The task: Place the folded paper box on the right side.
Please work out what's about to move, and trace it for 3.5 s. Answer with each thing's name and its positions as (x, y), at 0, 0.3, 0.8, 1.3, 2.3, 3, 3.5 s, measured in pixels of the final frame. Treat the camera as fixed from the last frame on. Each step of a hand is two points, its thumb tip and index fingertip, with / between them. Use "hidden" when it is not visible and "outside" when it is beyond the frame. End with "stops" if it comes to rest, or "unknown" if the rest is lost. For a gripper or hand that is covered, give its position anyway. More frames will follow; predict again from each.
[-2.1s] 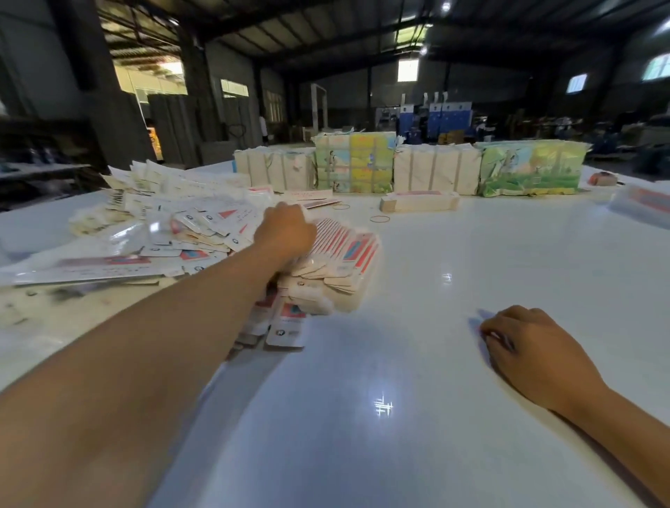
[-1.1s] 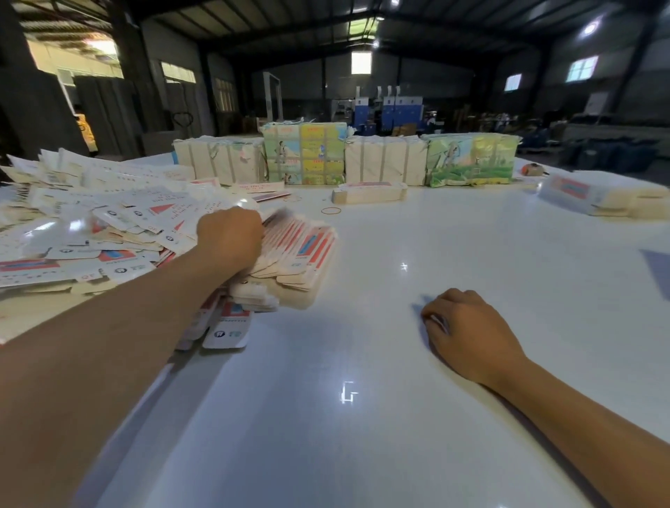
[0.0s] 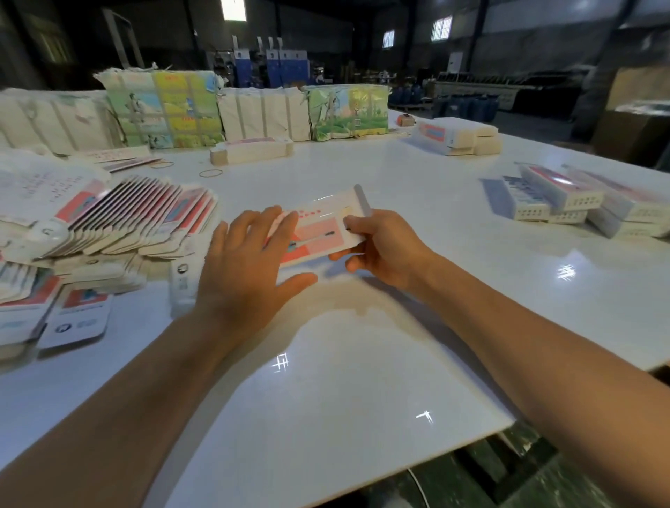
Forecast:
white and pink paper box: (274, 244) (262, 247) (248, 247) (246, 263) (256, 262) stops
left hand: (305, 271)/(285, 221) (308, 262)/(269, 219) (298, 249)/(257, 212) (308, 267)/(276, 215) (319, 259)/(282, 215) (314, 266)/(274, 233) (310, 272)/(271, 230)
right hand: (345, 222)/(333, 226) (341, 222)/(338, 197) (342, 222)/(328, 216) (320, 234)/(324, 204) (321, 221)/(317, 224) (340, 218)/(312, 213) (346, 222)/(319, 228)

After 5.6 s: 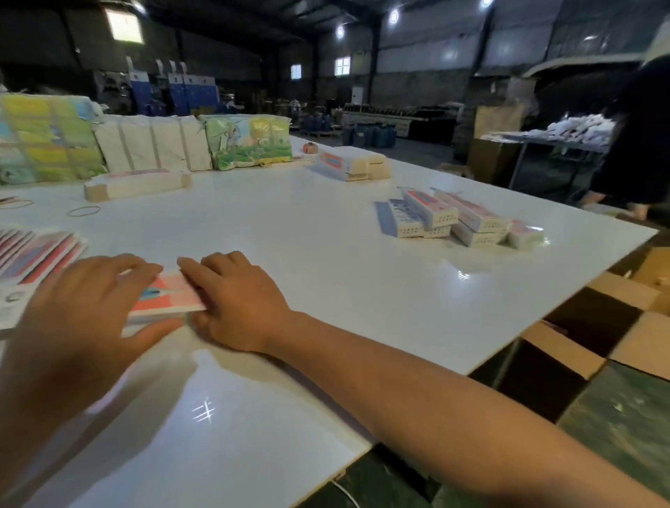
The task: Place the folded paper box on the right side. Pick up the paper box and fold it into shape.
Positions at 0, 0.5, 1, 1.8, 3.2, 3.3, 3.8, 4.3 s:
white and pink paper box: (120, 299) (449, 131) (461, 197) stops
white and pink paper box: hidden hidden hidden hidden (177, 269) (187, 291) (154, 313) (122, 306)
right hand: (194, 310)/(183, 254) (454, 155)/(467, 145) (422, 162)/(429, 141) (241, 296)/(238, 304) (250, 283)/(239, 280) (262, 280)/(242, 282) (234, 275)/(225, 280) (252, 253)/(245, 256)

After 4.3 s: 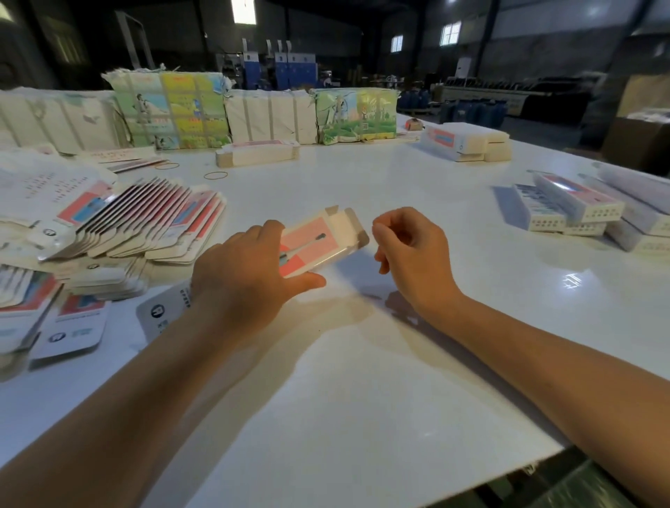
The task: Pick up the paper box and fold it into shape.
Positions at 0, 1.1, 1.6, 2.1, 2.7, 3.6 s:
white and pink paper box: (264, 262) (261, 282) (267, 279) (258, 283) (253, 285) (246, 290)
left hand: (324, 272)/(278, 241) (341, 278)/(291, 242) (348, 275)/(292, 243) (347, 275)/(288, 254) (339, 279)/(284, 262) (338, 272)/(281, 260)
right hand: (379, 227)/(374, 230) (347, 244)/(327, 225) (335, 248)/(321, 242) (353, 237)/(327, 249) (358, 241)/(335, 254) (335, 254)/(320, 243)

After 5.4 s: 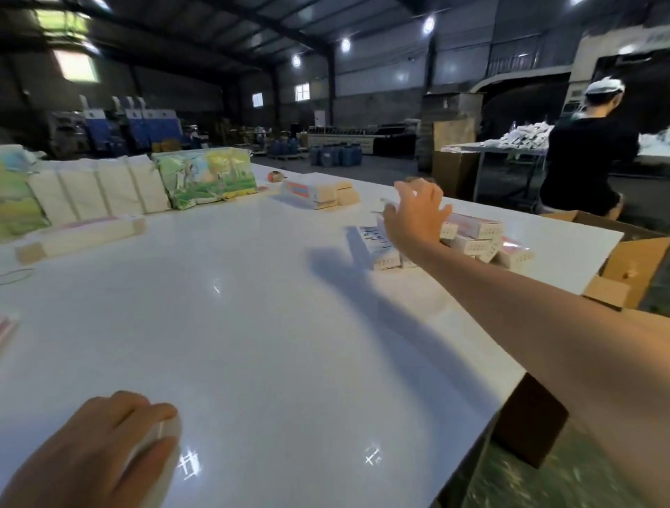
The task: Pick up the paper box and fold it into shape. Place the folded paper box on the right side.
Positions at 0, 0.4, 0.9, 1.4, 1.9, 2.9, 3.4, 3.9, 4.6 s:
white and pink paper box: hidden hidden hidden outside (82, 343) (25, 454) (31, 454) (29, 469) (59, 444)
left hand: (182, 446)/(176, 424) (140, 449)/(149, 444) outside outside (50, 372)/(41, 384) (136, 413)/(83, 387) (139, 415)/(93, 372) (152, 430)/(118, 346) (167, 391)/(111, 339)
right hand: (390, 203)/(394, 186) (163, 394)/(172, 397) (168, 398)/(161, 409) (179, 396)/(168, 408) (210, 291)/(176, 341) (171, 349)/(152, 364) (166, 364)/(156, 325) (167, 367)/(132, 372) (162, 351)/(157, 360)

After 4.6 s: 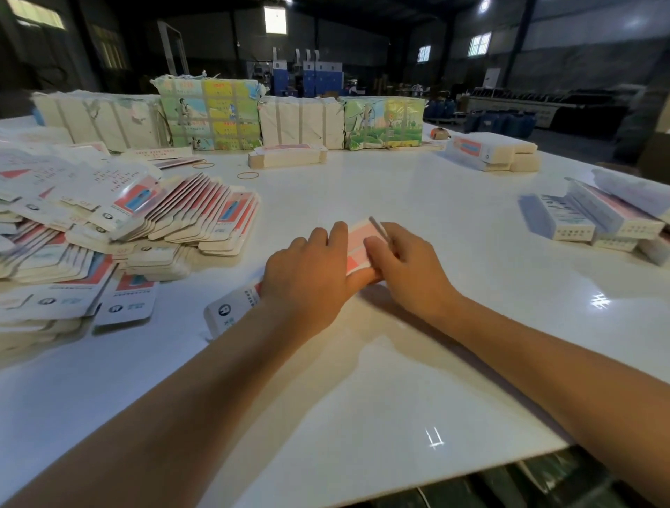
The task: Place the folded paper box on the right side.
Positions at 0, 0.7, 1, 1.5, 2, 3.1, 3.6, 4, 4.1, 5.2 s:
white and pink paper box: (304, 272) (302, 268) (301, 267) (301, 272) (297, 266) (294, 271) outside outside stops
left hand: (372, 264)/(343, 215) (369, 270)/(337, 215) (369, 269)/(328, 228) (375, 261)/(334, 228) (374, 256)/(332, 203) (355, 278)/(324, 244) unknown
right hand: (372, 235)/(365, 242) (387, 237)/(362, 230) (390, 234)/(363, 221) (379, 235)/(375, 252) (371, 234)/(355, 227) (363, 282)/(349, 230) outside (623, 140)/(632, 119) (531, 142)/(516, 133) (369, 267)/(371, 280)

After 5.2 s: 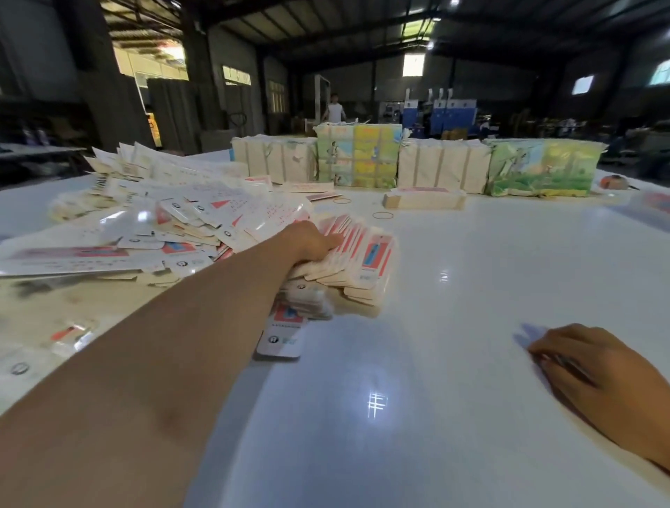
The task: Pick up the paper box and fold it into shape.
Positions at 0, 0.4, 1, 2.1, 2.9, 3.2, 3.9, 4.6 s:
white and pink paper box: hidden (342, 241) (530, 332) (459, 329) (453, 345) (452, 341) (459, 351) (470, 347)
left hand: (341, 235)/(309, 238) (336, 249)/(333, 251) (505, 327)/(508, 320) (545, 360)/(474, 309) (562, 380)/(499, 316) (566, 376)/(493, 312) (560, 357)/(508, 311) (577, 371)/(505, 310)
right hand: (541, 359)/(537, 373) (545, 369)/(534, 372) (558, 354)/(537, 342) (621, 321)/(606, 324) (579, 346)/(551, 338) (575, 327)/(566, 310) (573, 330)/(556, 305) (603, 332)/(565, 310)

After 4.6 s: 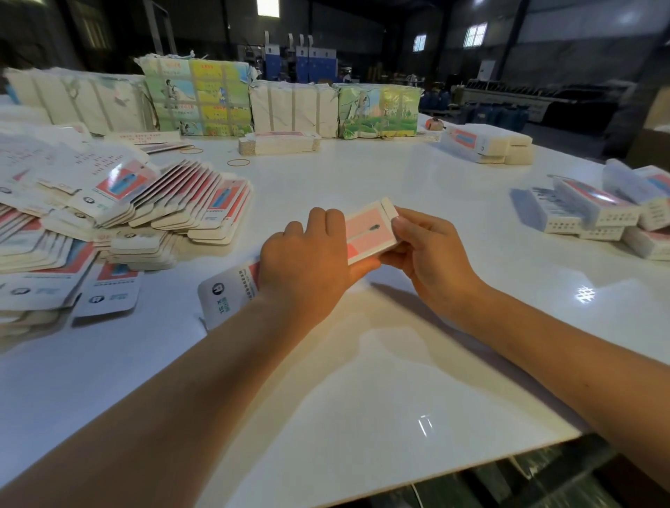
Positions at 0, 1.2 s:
left hand: (378, 256)/(327, 221) (362, 249)/(321, 217)
right hand: (394, 224)/(367, 211) (364, 242)/(351, 221)

